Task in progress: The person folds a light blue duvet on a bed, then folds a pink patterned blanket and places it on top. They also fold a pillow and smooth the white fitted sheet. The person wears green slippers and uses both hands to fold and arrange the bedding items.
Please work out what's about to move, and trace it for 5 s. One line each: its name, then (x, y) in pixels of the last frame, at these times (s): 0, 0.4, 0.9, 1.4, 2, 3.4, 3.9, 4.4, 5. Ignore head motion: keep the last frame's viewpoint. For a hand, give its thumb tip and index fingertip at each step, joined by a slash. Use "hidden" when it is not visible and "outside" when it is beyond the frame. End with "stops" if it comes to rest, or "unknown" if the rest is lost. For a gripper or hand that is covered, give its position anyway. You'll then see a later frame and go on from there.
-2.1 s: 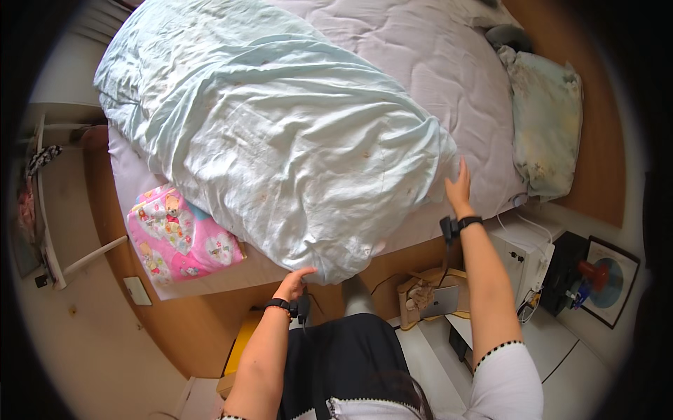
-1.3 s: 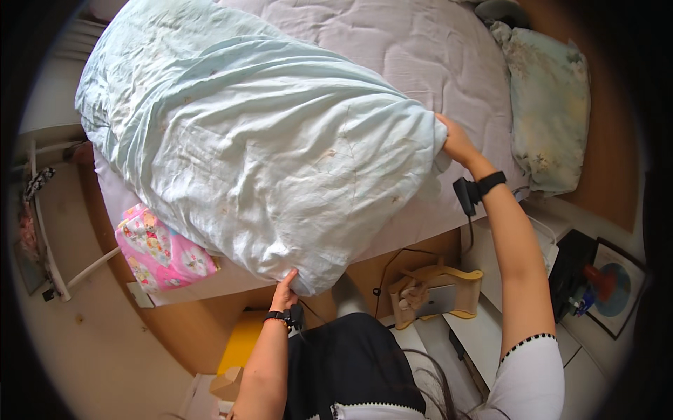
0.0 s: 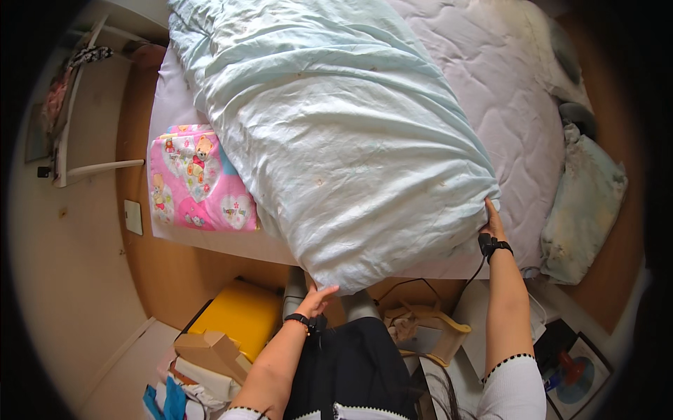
light blue duvet: (336, 121) (335, 127) (322, 115) (276, 54) (281, 59) (301, 57) (299, 63) (299, 58) (294, 68)
left hand: (336, 290)/(323, 277) (347, 276)/(342, 267) (317, 300)/(330, 297) (179, 116)/(212, 109) (270, 181)/(255, 167) (222, 42)/(211, 37) outside (220, 139)/(212, 143) (263, 163)/(269, 169)
right hand: (487, 198)/(482, 199) (486, 196)/(479, 197) (526, 182)/(515, 179) outside (437, 81)/(467, 74) (397, 158)/(410, 140) (397, 159)/(409, 139) (401, 144)/(413, 131) (421, 70)/(438, 74)

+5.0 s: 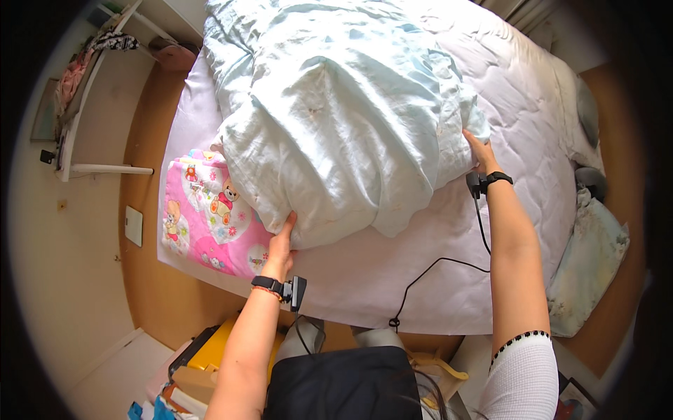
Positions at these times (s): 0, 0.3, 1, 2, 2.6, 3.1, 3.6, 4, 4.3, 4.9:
light blue duvet: (339, 113) (336, 104) (546, 282) (487, 243) (443, 204) (438, 196) (442, 193) (442, 193) (451, 200) (476, 226)
left hand: (293, 215)/(295, 218) (298, 205)/(296, 205) outside/(379, 399) (337, 247)/(338, 245) (373, 169)/(370, 172) (316, 169)/(318, 169) (334, 190)/(328, 186) (317, 200)/(307, 201) (397, 302)/(395, 276) (397, 315)/(408, 290)
right hand: (462, 133)/(474, 136) (457, 139)/(463, 139) (619, 285)/(622, 269) (400, 361)/(409, 344) (359, 339)/(389, 312) (397, 348)/(404, 338) (383, 331)/(391, 316) (361, 320)/(372, 303) (357, 333)/(366, 314) (479, 304)/(478, 308)

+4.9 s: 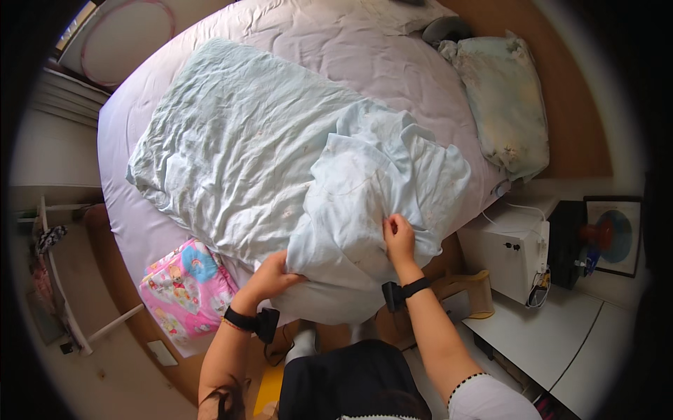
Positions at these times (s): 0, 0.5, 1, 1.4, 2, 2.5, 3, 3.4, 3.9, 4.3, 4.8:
light blue duvet: (303, 176) (298, 176) (297, 180) (293, 179) (271, 176) (251, 184) (253, 174) (250, 167) (246, 170) (254, 166) (274, 144)
left hand: (303, 279)/(303, 256) (286, 255)/(272, 249) (251, 255)/(247, 263) (252, 251)/(251, 248) (270, 268)/(272, 265) (230, 238)/(229, 235) (158, 179)/(167, 180) (168, 169)/(170, 172) (151, 173)/(146, 191) (153, 158)/(157, 159) (234, 235)/(233, 227)
right hand: (384, 220)/(389, 223) (355, 249)/(363, 238) (332, 288)/(335, 286) (335, 264)/(337, 258) (322, 241)/(319, 210) (303, 277)/(299, 253) (286, 275)/(283, 240) (290, 270)/(289, 236) (293, 269)/(290, 237) (292, 268)/(288, 237) (274, 261)/(280, 230)

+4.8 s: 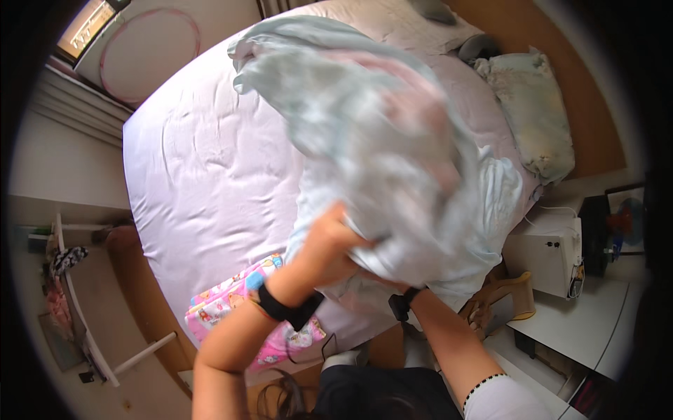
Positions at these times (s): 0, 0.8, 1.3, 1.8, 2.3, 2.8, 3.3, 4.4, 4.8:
light blue duvet: (384, 157) (444, 220) (438, 221) (455, 223) (473, 219) (440, 223) (440, 224) (432, 233) (434, 226)
left hand: (371, 251)/(380, 242) (411, 337)/(414, 333) (399, 345)/(402, 341) (452, 348)/(454, 330) (460, 351)/(456, 349) (465, 339)/(466, 334) (453, 344)/(465, 315) (349, 279)/(318, 251) (355, 276)/(339, 248)
right hand: (364, 280)/(366, 248) (477, 275)/(476, 270) (471, 290)/(477, 273) (504, 179)/(497, 182) (540, 191)/(537, 183) (508, 201)/(510, 193) (478, 259)/(482, 225) (484, 258)/(476, 260) (481, 257)/(468, 261)

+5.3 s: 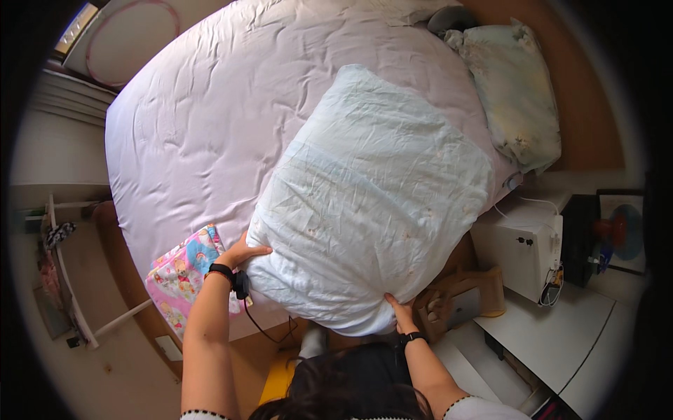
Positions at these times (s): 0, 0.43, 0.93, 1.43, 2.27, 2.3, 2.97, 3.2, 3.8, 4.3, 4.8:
light blue duvet: (366, 202) (363, 200) (366, 202) (378, 238) (213, 226) (198, 212) (134, 157) stops
left hand: (271, 252)/(267, 228) (270, 258)/(267, 235) (275, 257)/(272, 242) (283, 326)/(284, 290) (79, 333)/(73, 300) (68, 324)/(63, 292) (127, 257)/(128, 257) (165, 299)/(162, 293) (201, 368)/(205, 365) (203, 414)/(193, 405) (174, 418)/(172, 412)
right hand: (386, 295)/(406, 285) (384, 287)/(386, 286) (392, 284)/(392, 284) (480, 302)/(465, 300) (278, 215)/(270, 220) (226, 183)/(230, 196) (196, 171)/(208, 169) (244, 204)/(251, 198) (307, 270)/(310, 260) (374, 296)/(370, 292) (348, 301)/(349, 297)

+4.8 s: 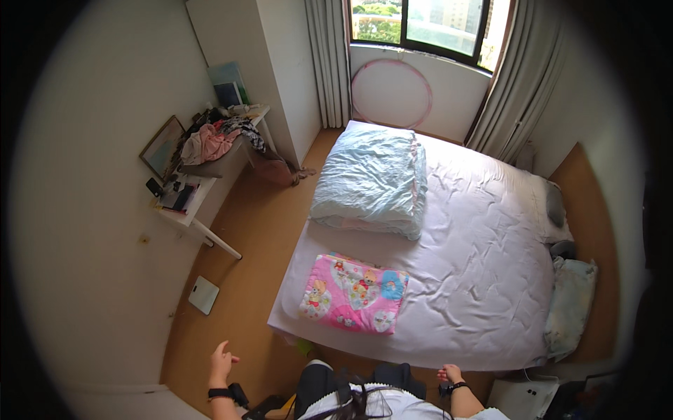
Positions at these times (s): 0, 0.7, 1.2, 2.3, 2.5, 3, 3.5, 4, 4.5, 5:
left hand: (231, 352)/(232, 347) (188, 352)/(185, 342) (176, 312)/(171, 299) (222, 217)/(231, 207) (247, 191)/(257, 180) (301, 144)/(312, 138) (324, 129)/(335, 126) (343, 132)/(351, 130) (382, 144)/(391, 136) (389, 132)/(388, 139)
right hand: (443, 367)/(442, 366) (412, 342)/(410, 343) (370, 326)/(370, 325) (309, 284)/(311, 287) (324, 261)/(329, 266) (333, 242)/(338, 250) (339, 220)/(345, 238) (360, 210)/(368, 238) (384, 217)/(386, 240) (383, 210)/(383, 220)

